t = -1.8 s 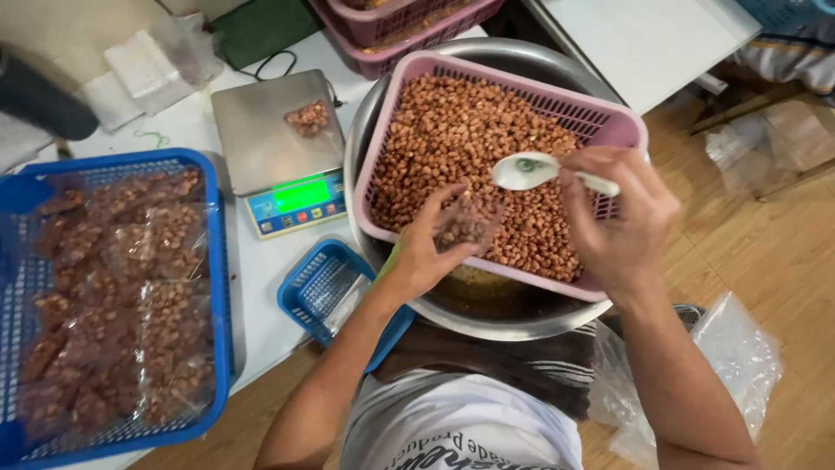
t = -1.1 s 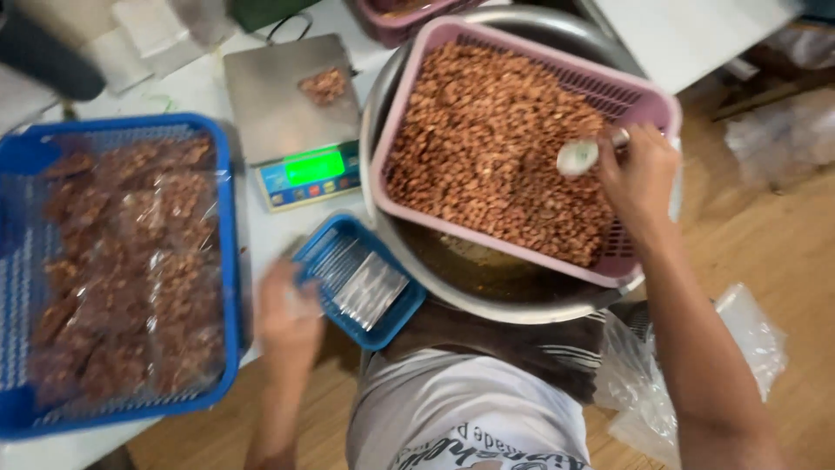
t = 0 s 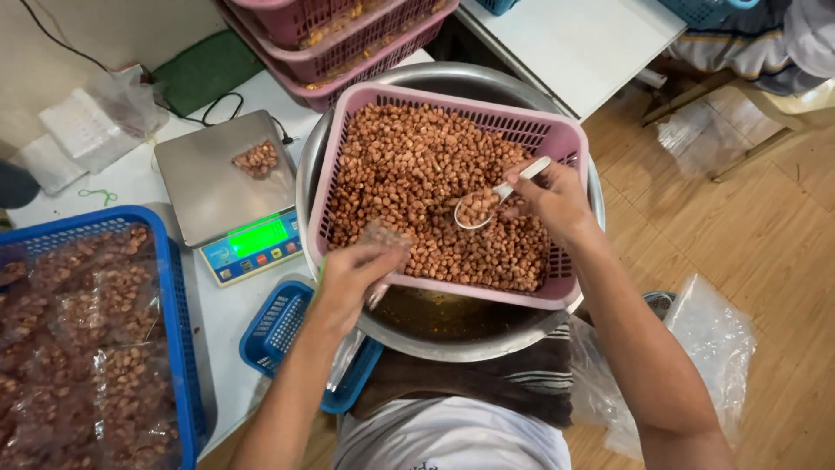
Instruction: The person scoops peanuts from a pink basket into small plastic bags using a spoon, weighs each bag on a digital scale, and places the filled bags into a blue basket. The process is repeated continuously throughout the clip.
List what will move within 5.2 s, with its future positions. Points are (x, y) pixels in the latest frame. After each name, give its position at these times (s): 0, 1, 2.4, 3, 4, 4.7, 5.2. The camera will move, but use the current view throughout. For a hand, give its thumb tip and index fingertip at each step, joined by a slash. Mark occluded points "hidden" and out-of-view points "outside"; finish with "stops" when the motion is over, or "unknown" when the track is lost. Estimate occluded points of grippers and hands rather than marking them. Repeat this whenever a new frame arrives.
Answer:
white plastic spoon: (496, 196) (515, 163) (484, 187) (505, 213) (486, 213) (489, 195) (496, 210)
small clear peanut bag: (257, 161) (257, 161) (408, 250) (46, 436) hidden hidden hidden
small clear peanut bag: (382, 255) (446, 239) (203, 181) stops
small clear peanut bag: hidden hidden hidden hidden (354, 316) (461, 228) (295, 144)
left hand: (403, 249)/(401, 246) (446, 235)/(445, 230) (423, 287)/(408, 227) (56, 411)/(50, 414) (358, 292)/(367, 287) (464, 243)/(465, 213) (305, 133)/(305, 130)
right hand: (508, 178)/(506, 175) (533, 141)/(534, 137) (500, 176)/(502, 171) (522, 202)/(519, 200) (494, 196)/(493, 196) (492, 203)/(489, 203) (501, 202)/(494, 198)

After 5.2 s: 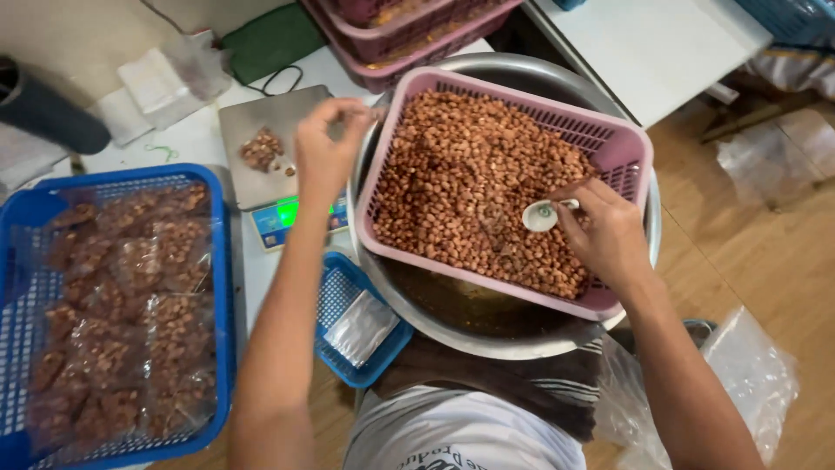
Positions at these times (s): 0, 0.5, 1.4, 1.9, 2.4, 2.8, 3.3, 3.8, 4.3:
white plastic spoon: (548, 213) (525, 220) (555, 187) (558, 215) (537, 186) (541, 211) (540, 183) (582, 165) (541, 214)
small clear peanut bag: (261, 150) (262, 152) (489, 237) (85, 365) hidden hidden hidden hidden hidden
small clear peanut bag: (355, 124) (315, 134) stops
small clear peanut bag: hidden hidden hidden hidden hidden (353, 291) (489, 230) (503, 216) (281, 139)
left hand: (366, 114)/(366, 111) (263, 157)/(258, 161) (482, 257)/(492, 202) (95, 345)/(94, 343) (364, 312)/(342, 311) (360, 282)/(362, 263) (500, 240)/(493, 222) (519, 223)/(517, 202) (290, 130)/(287, 130)
right hand: (555, 206)/(548, 200) (534, 214)/(532, 208) (573, 190)/(573, 188) (575, 208)/(574, 203) (542, 181)/(545, 175) (547, 200)/(545, 196) (545, 181)/(547, 170) (592, 167)/(590, 164) (548, 207)/(547, 200)

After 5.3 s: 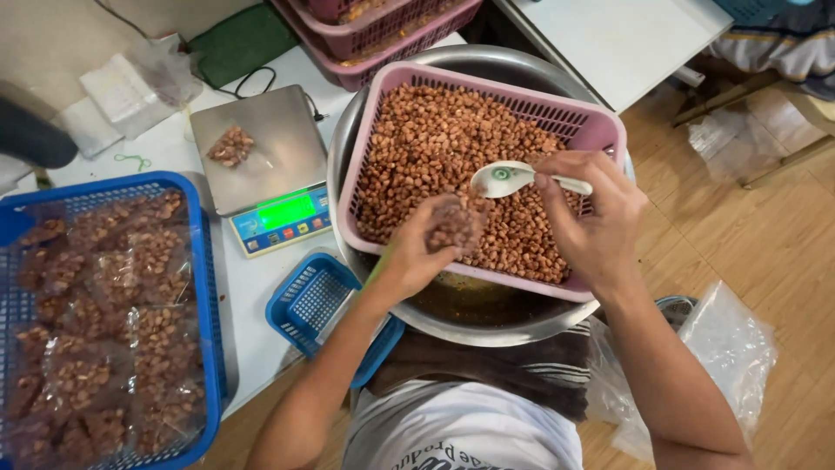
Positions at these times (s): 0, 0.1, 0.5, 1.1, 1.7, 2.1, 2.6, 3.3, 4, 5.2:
white plastic spoon: (519, 176) (523, 168) (562, 192) (516, 184) (526, 189) (523, 174) (572, 152) (524, 203) (543, 167) (512, 211)
small clear peanut bag: (453, 227) (454, 225) (51, 233) hidden hidden hidden hidden hidden hidden hidden
small clear peanut bag: (232, 146) (232, 146) (232, 146) (232, 146) (232, 146) (232, 146) (232, 146) (235, 151) (452, 223) (242, 146)
small clear peanut bag: hidden hidden hidden hidden (422, 248) (486, 215) (488, 212) (290, 140) stops
left hand: (455, 248)/(456, 199) (468, 243)/(460, 199) (60, 229)/(46, 218) (344, 311)/(332, 312) (439, 248)/(437, 254) (493, 228)/(492, 211) (499, 211)/(497, 204) (238, 167)/(232, 169) (458, 250)/(457, 201) (257, 130)/(255, 124)
right hand: (534, 175)/(534, 173) (540, 168)/(540, 167) (581, 186)/(582, 181) (517, 183)/(515, 179) (541, 171)/(540, 168) (529, 178)/(523, 174) (598, 138)/(598, 129) (541, 190)/(539, 180) (562, 157)/(564, 148) (524, 199)/(523, 190)

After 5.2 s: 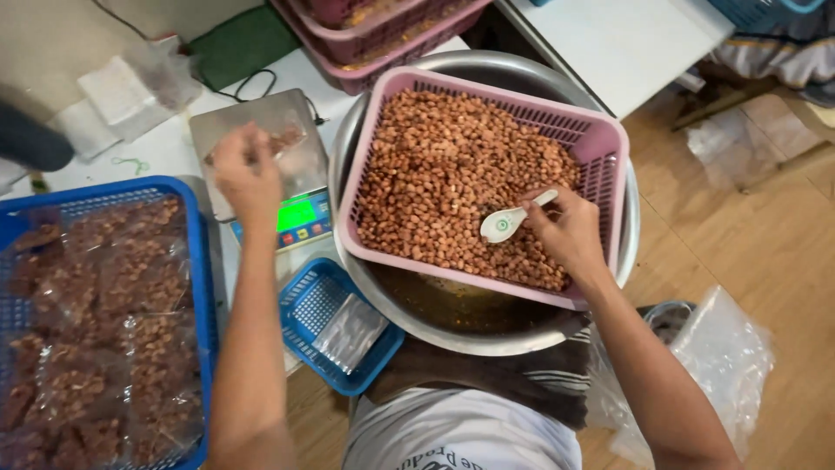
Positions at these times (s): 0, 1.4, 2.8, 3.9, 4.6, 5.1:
white plastic spoon: (514, 218) (562, 201) (512, 206) (547, 190) (525, 227) (563, 223)
small clear peanut bag: (284, 140) (55, 214) hidden hidden hidden hidden
small clear peanut bag: hidden hidden (408, 246) (354, 126) (283, 145) (283, 145)
left hand: (258, 134)/(255, 128) (54, 194)/(58, 195) (425, 245)/(424, 241) (361, 116)/(362, 115) unknown
right hand: (527, 206)/(526, 197) (580, 187)/(580, 182) (525, 189)/(523, 187) (562, 178)/(559, 171) (518, 241)/(514, 231) (513, 206)/(508, 201)

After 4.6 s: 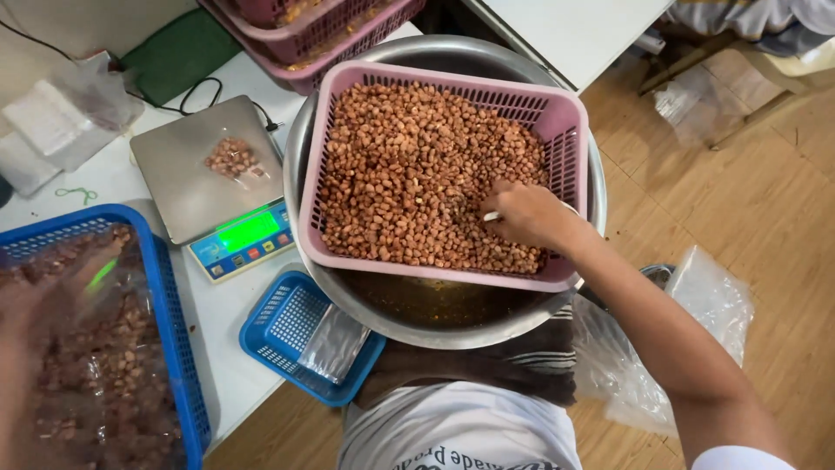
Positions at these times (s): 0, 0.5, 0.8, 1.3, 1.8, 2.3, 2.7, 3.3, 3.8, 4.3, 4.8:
white plastic spoon: (496, 214) (531, 207) (494, 218) (516, 228) (538, 78) (490, 167) (491, 199) (489, 181) (460, 184) (486, 187) (481, 208)
small clear peanut bag: hidden hidden hidden hidden hidden hidden (324, 328) (384, 234) (441, 215) (361, 180) (203, 161)
right hand: (490, 229)/(486, 219) (480, 195)/(474, 191) (442, 204)/(442, 192) (471, 205)/(471, 197) (505, 38)/(504, 38) (499, 150)/(490, 156) (495, 197)/(492, 193) (496, 166)/(496, 160) (467, 188)/(457, 185) (487, 180)/(487, 172) (488, 198)/(485, 191)

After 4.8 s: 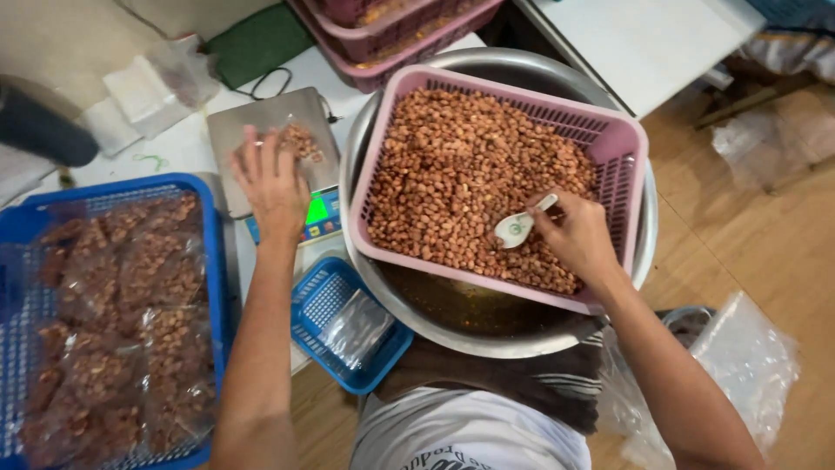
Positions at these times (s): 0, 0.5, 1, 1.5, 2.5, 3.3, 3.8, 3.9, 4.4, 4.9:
white plastic spoon: (523, 222) (549, 195) (553, 186) (557, 214) (537, 197) (566, 167) (555, 195) (547, 204) (520, 221) (569, 174)
small clear peanut bag: (300, 141) (410, 208) (396, 261) (54, 417) hidden hidden hidden hidden hidden hidden
small clear peanut bag: (265, 146) (246, 154) (246, 154) (246, 154) (246, 154) (246, 154) (246, 154) (246, 154) (244, 171) (490, 222)
small clear peanut bag: hidden hidden hidden hidden (432, 251) (504, 216) (328, 124) (303, 145) stops
left hand: (293, 165)/(291, 149) (407, 216)/(391, 178) (407, 259)/(409, 249) (138, 370)/(111, 368) (448, 250)/(439, 269) (509, 234)/(512, 205) (343, 114)/(341, 114) (319, 135)/(316, 135) (216, 157)/(213, 160) (489, 254)/(491, 200)
right hand: (531, 212)/(530, 205) (565, 189)/(563, 180) (570, 186)/(573, 182) (571, 201)/(571, 201) (548, 183)/(550, 175) (586, 156)/(585, 147) (570, 183)/(572, 174) (564, 190)/(565, 181) (531, 206)/(528, 203) (587, 160)/(591, 152)

